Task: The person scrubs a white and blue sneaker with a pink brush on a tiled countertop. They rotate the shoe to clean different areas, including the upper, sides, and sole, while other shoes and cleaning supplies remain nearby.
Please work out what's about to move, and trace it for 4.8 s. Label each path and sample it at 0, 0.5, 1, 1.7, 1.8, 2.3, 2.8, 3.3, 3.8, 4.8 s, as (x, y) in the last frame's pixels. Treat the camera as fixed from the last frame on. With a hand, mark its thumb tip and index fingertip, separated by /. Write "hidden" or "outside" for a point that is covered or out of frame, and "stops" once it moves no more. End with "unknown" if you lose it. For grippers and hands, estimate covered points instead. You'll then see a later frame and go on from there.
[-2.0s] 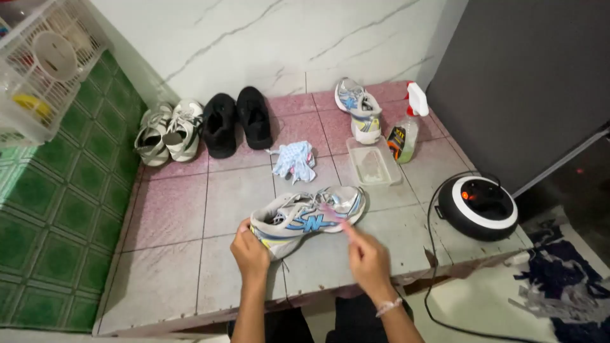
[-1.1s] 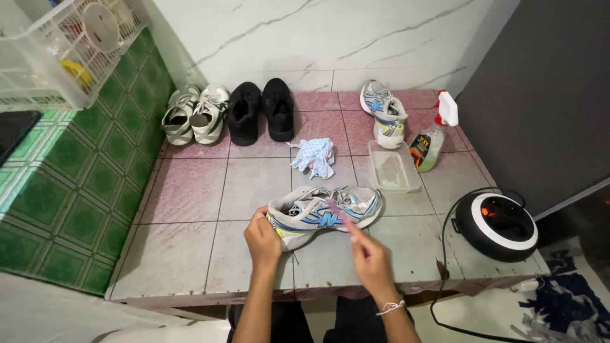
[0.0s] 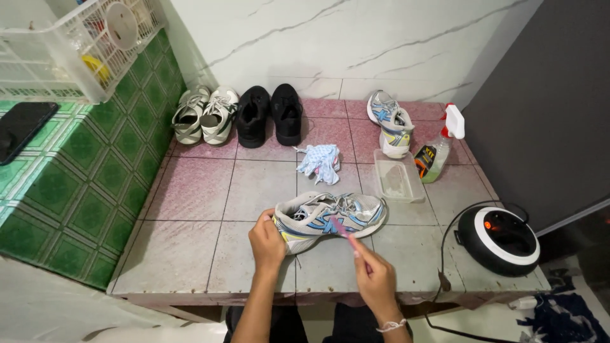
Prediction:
white and blue sneaker: (328, 218) (329, 218) (328, 218) (329, 220) (329, 220) (328, 219) (331, 219) (330, 218) (334, 219) (318, 190)
pink brush: (350, 239) (355, 241) (357, 229) (354, 236) (342, 244) (347, 242) (355, 232) (347, 237) (352, 233) (320, 204)
left hand: (266, 220)/(281, 213) (267, 221)/(281, 214) (266, 220)/(280, 214) (266, 220)/(281, 215) (268, 220)/(281, 215) (266, 220)/(281, 214) (268, 219)/(281, 213) (268, 220)/(282, 216) (316, 243)/(296, 208) (279, 197)/(271, 176)
right hand: (355, 256)/(353, 237) (359, 255)/(355, 237) (360, 246)/(359, 227) (357, 252)/(354, 234) (349, 260)/(344, 242) (353, 257)/(348, 241) (361, 250)/(357, 233) (351, 255)/(348, 237) (355, 250)/(354, 230) (333, 225)/(320, 206)

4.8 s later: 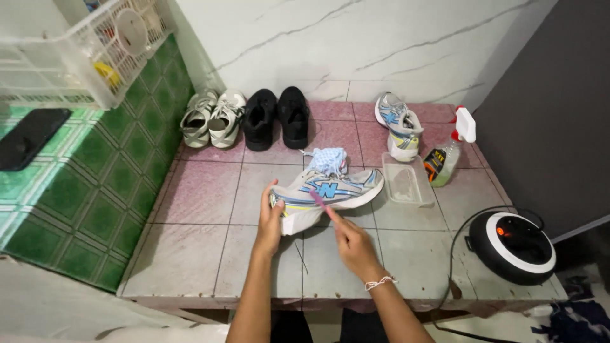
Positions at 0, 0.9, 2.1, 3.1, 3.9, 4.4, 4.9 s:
white and blue sneaker: (324, 193) (324, 196) (331, 205) (327, 203) (328, 204) (328, 203) (323, 197)
pink brush: (326, 208) (336, 210) (410, 202) (332, 214) (325, 222) (332, 217) (359, 210)
left hand: (284, 200)/(277, 179) (284, 197)/(276, 187) (289, 211)/(281, 196) (283, 209)/(278, 196) stops
right hand: (339, 229)/(326, 209) (347, 228)/(339, 213) (410, 223)/(409, 202) (343, 232)/(334, 215) (334, 241)/(325, 223) (341, 234)/(334, 218) (361, 232)/(358, 214)

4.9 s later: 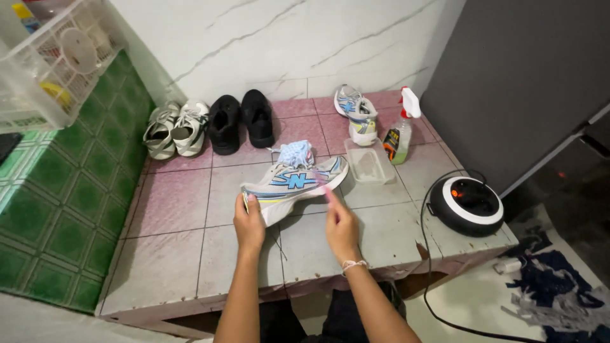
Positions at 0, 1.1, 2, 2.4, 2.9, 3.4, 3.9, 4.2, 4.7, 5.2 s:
pink brush: (327, 191) (302, 209) (304, 205) (307, 203) (309, 203) (321, 194) (320, 195) (305, 205) stops
right hand: (332, 211)/(327, 195) (311, 223)/(302, 209) (314, 220)/(304, 204) (314, 219)/(304, 204) (319, 218)/(311, 202) (326, 212)/(322, 196) (325, 214)/(320, 197) (316, 221)/(306, 206) (315, 220)/(306, 206) (314, 217)/(304, 202)

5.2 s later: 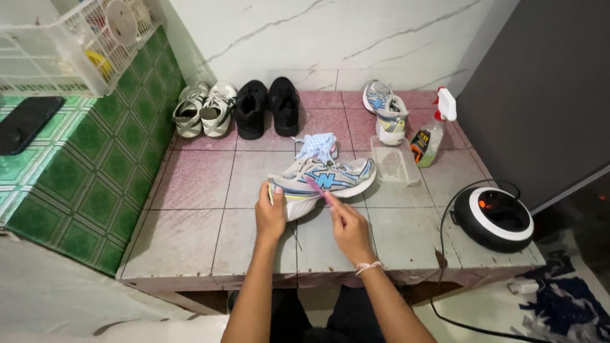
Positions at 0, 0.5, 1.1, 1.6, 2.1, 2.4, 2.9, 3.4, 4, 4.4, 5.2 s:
pink brush: (326, 195) (317, 203) (330, 195) (328, 198) (329, 198) (325, 200) (336, 194) (327, 198) (333, 194) (340, 194) (330, 196)
right hand: (334, 210)/(326, 194) (326, 217)/(316, 201) (337, 210)/(330, 193) (333, 212)/(326, 195) (333, 213)/(327, 196) (332, 214)/(324, 199) (339, 206)/(335, 191) (332, 211)/(325, 195) (338, 210)/(333, 195) (343, 206)/(338, 191) (335, 211)/(328, 195)

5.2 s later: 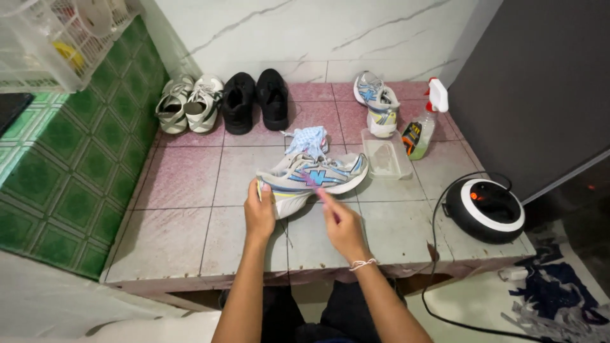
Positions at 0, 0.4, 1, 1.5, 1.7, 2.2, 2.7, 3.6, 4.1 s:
pink brush: (320, 192) (324, 188) (312, 198) (320, 191) (317, 194) (336, 185) (328, 191) (312, 196) (313, 194)
right hand: (326, 207)/(319, 191) (330, 206)/(325, 189) (320, 211)/(311, 195) (327, 206)/(320, 190) (323, 207)/(316, 191) (339, 201)/(337, 183) (331, 204)/(325, 188) (319, 211)/(310, 197) (321, 209)/(312, 193)

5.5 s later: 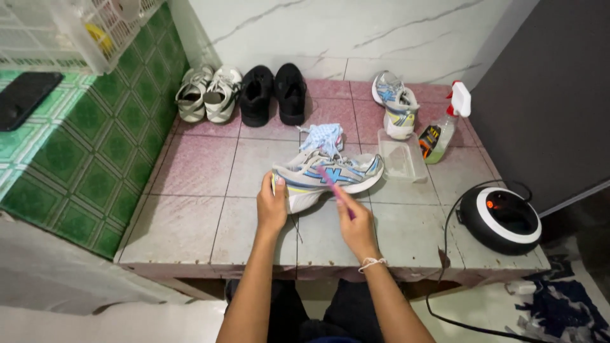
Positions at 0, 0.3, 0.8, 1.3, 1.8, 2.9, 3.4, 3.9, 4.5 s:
pink brush: (335, 189) (324, 197) (323, 195) (331, 193) (335, 190) (332, 190) (336, 188) (330, 190) (325, 192)
right hand: (340, 204)/(335, 188) (329, 212)/(323, 198) (330, 211)/(323, 196) (337, 209)/(332, 193) (339, 205)/(333, 188) (339, 207)/(334, 190) (342, 202)/(336, 186) (337, 207)/(331, 190) (334, 209)/(326, 193)

